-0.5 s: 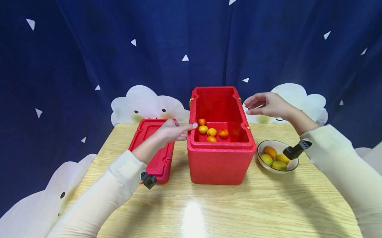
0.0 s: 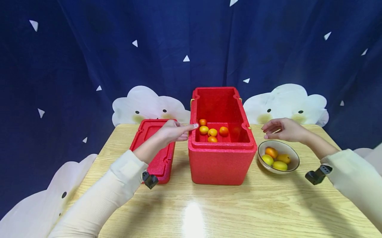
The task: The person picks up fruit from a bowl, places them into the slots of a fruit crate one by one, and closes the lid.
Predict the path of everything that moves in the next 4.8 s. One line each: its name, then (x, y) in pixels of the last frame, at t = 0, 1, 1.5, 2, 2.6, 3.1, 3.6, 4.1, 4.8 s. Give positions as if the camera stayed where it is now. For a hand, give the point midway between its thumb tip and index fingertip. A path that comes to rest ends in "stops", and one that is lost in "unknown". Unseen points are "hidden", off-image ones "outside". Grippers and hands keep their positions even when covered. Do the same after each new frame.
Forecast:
yellow fruit: (280, 166) (278, 165) (280, 164) (280, 158) (272, 147) (263, 136) (260, 128) (262, 118) (248, 103)
right hand: (265, 135) (277, 166) (278, 165) (278, 157) (272, 146) (264, 135) (261, 126) (264, 116) (248, 101)

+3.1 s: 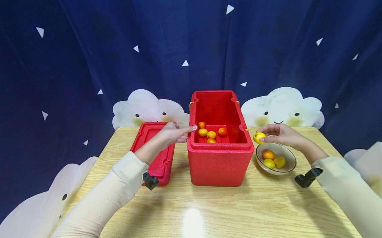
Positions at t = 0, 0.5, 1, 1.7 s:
yellow fruit: (260, 138) (257, 129) (259, 120) (245, 105)
right hand: (261, 137) (258, 128) (260, 118) (245, 103)

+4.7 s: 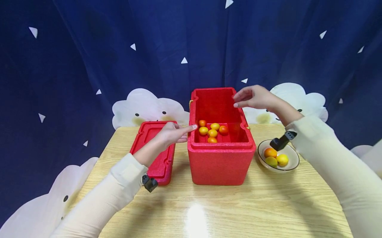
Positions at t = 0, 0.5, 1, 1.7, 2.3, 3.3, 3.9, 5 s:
yellow fruit: (271, 161) (271, 161) (271, 161) (271, 161) (271, 158) (266, 142) (263, 134) (257, 114)
right hand: (236, 103) (259, 131) (267, 152) (269, 162) (269, 157) (267, 141) (263, 133) (257, 113)

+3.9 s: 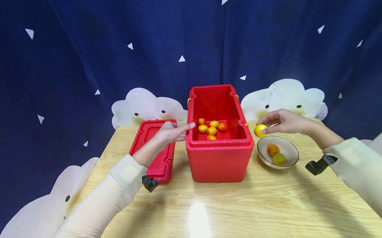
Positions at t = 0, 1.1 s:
yellow fruit: (261, 131) (255, 111)
right hand: (262, 130) (255, 110)

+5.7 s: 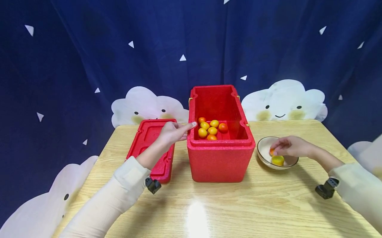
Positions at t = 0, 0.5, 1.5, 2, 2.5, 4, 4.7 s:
yellow fruit: (278, 160) (275, 159) (275, 154) (271, 149) (266, 142) (259, 121) (249, 103)
right hand: (273, 152) (271, 160) (272, 153) (269, 148) (265, 141) (256, 121) (246, 103)

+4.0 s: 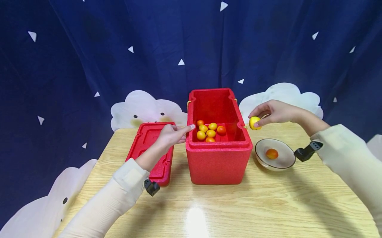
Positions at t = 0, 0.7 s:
yellow fruit: (255, 123) (245, 106)
right hand: (253, 123) (243, 106)

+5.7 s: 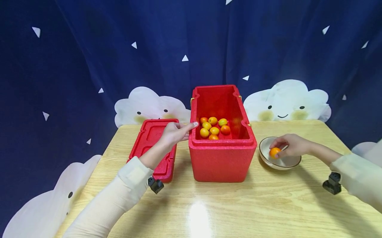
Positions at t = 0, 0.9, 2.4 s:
orange-red fruit: (275, 153) (275, 149) (262, 124)
right hand: (274, 154) (275, 150) (262, 124)

